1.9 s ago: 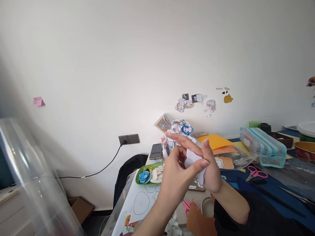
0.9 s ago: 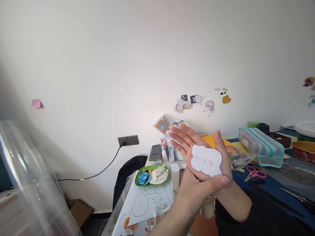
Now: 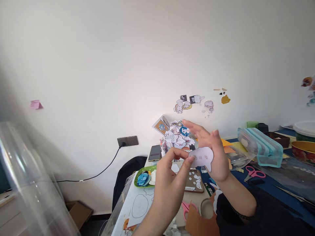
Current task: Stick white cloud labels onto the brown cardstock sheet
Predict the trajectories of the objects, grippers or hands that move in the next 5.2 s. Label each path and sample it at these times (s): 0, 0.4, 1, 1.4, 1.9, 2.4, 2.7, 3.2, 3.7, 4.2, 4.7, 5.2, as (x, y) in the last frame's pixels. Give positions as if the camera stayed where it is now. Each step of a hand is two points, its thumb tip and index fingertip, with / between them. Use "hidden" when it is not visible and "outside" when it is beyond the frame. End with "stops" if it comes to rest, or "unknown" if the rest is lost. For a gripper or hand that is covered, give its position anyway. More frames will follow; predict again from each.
white cloud-shaped paper label: (202, 158) (198, 155) (193, 166) (193, 169) (197, 165) (187, 156) (186, 155) (176, 169) (176, 172) (176, 177) (165, 167) (163, 167)
left hand: (191, 155)/(189, 161) (188, 153)/(187, 160) (193, 153)/(182, 161) (195, 153)/(182, 143) (182, 147)/(182, 153) (187, 155)/(178, 166) (186, 155)/(181, 163) (147, 136)/(182, 133) (153, 141)/(185, 134) (158, 143)/(187, 136) (149, 135)/(170, 131) (152, 138)/(164, 132)
right hand: (215, 128)/(185, 123) (199, 126)/(190, 125) (209, 128)/(171, 133) (213, 131)/(171, 135) (220, 126)/(180, 127) (211, 129)/(186, 125) (185, 146)/(190, 152) (172, 164)/(182, 166) (180, 173)/(177, 142) (194, 141)/(184, 128) (170, 157)/(168, 161) (175, 160)/(173, 164)

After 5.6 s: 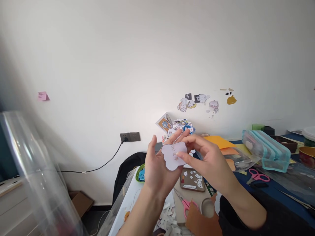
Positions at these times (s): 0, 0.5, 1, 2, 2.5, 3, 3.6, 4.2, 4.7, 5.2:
white cloud-shaped paper label: (174, 155) (169, 152) (176, 156) (175, 156) (175, 148) (180, 138) (198, 165) (199, 172) (202, 161) (213, 154)
left hand: (158, 134)/(180, 130) (152, 134)/(174, 127) (161, 134)/(187, 131) (161, 133)/(182, 126) (153, 133)/(170, 129) (182, 141)/(178, 151) (201, 153)/(192, 164) (199, 153)/(194, 155) (219, 166)/(205, 156) (214, 174)/(212, 167)
right hand: (179, 153)/(180, 148) (166, 161)/(178, 131) (178, 146)/(189, 119) (184, 146)/(182, 147) (188, 146)/(191, 150) (207, 129)/(204, 116) (215, 132)/(175, 133) (220, 132)/(178, 136) (236, 127)/(194, 123) (255, 123)/(211, 112)

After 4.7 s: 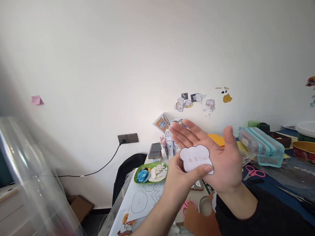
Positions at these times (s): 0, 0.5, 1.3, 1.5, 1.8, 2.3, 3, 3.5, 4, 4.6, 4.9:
white cloud-shaped paper label: (196, 160) (207, 153) (191, 156) (182, 146) (183, 150) (178, 161) (180, 146) (177, 147) (188, 161) (185, 165) (195, 156)
left hand: (213, 164)/(200, 155) (208, 172)/(207, 165) (186, 153)/(181, 166) (177, 148)/(171, 159) (178, 149)/(174, 159) (179, 159)/(182, 147) (176, 144)/(174, 148) (177, 145)/(172, 148) (191, 148)/(178, 142) (193, 152)/(184, 149) (211, 166)/(194, 154)
right hand: (228, 125)/(187, 123) (246, 121)/(202, 111) (193, 139)/(181, 122) (200, 129)/(191, 124) (181, 150)/(190, 159) (179, 156)/(187, 167) (184, 141)/(186, 144) (203, 124)/(181, 129) (211, 131)/(175, 134) (206, 133)/(168, 136) (224, 126)/(183, 125)

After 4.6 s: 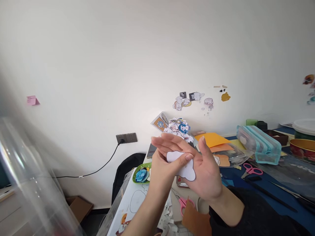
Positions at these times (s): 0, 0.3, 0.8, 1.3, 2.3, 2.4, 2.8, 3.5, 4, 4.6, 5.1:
white cloud-shaped paper label: (182, 165) (192, 156) (199, 154) (193, 158) (179, 144) (175, 136) (176, 138) (182, 158) (183, 161) (190, 156) (189, 159)
left hand: (190, 152)/(182, 149) (208, 165)/(191, 153) (191, 154)/(187, 151) (185, 153)/(181, 166) (173, 148)/(169, 163) (171, 147)/(172, 158) (180, 150)/(173, 142) (185, 148)/(179, 153) (190, 148)/(174, 139) (207, 165)/(199, 150) (178, 149)/(175, 142)
right hand: (202, 133)/(164, 136) (221, 126)/(179, 125) (238, 121)/(190, 116) (228, 127)/(179, 125) (187, 133)/(178, 131) (179, 140)/(176, 138) (179, 142)/(181, 145) (192, 128)/(168, 132) (202, 132)/(170, 130) (217, 126)/(177, 123) (213, 125)/(177, 128)

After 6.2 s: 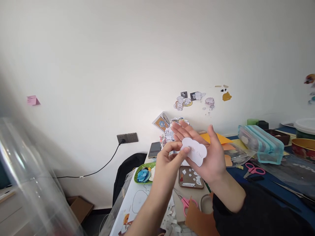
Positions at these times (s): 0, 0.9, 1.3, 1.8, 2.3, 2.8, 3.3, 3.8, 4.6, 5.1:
white cloud-shaped paper label: (194, 151) (207, 153) (199, 157) (183, 145) (261, 129) (217, 151) (223, 148) (218, 158) (249, 116) (225, 101)
brown cardstock sheet with a white label: (200, 220) (200, 220) (200, 220) (200, 220) (200, 220) (200, 220) (200, 220) outside (217, 176) (156, 141)
left hand: (188, 147)/(185, 148) (172, 141)/(179, 146) (189, 152)/(189, 157) (178, 145)/(175, 149) (176, 149)/(162, 126) (211, 180)/(211, 182) (217, 196)/(217, 186) (231, 216)/(219, 193) (195, 149)/(182, 136) (168, 136)/(168, 131)
right hand: (211, 124)/(183, 121) (232, 121)/(191, 113) (211, 126)/(176, 125) (207, 126)/(193, 129) (254, 129)/(253, 124) (216, 170)/(219, 150) (220, 165)/(223, 147) (218, 179)/(212, 157) (237, 142)/(243, 119) (238, 109)/(235, 126)

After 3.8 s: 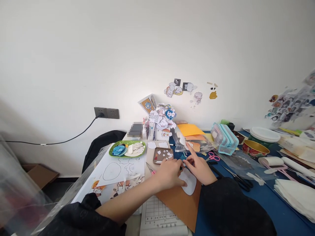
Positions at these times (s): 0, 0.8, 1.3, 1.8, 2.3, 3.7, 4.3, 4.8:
white cloud-shaped paper label: (190, 145) (224, 114) (212, 93) (158, 129) (153, 127) stops
brown cardstock sheet with a white label: (181, 198) (187, 150) (139, 109) (141, 117) (148, 116) (141, 112) (141, 110) (138, 109)
left hand: (186, 186)/(182, 171) (173, 131)/(165, 119) (151, 115)/(152, 112) (155, 121)/(158, 117) (140, 116)/(156, 111) (135, 114)/(148, 110) (134, 114)/(150, 108) (145, 117)/(154, 114)
right hand: (184, 160)/(185, 143) (208, 132)/(219, 116) (220, 102)/(213, 116) (164, 121)/(178, 140) (161, 120)/(174, 140) (159, 121)/(171, 136) (159, 121)/(168, 137) (160, 121)/(172, 137)

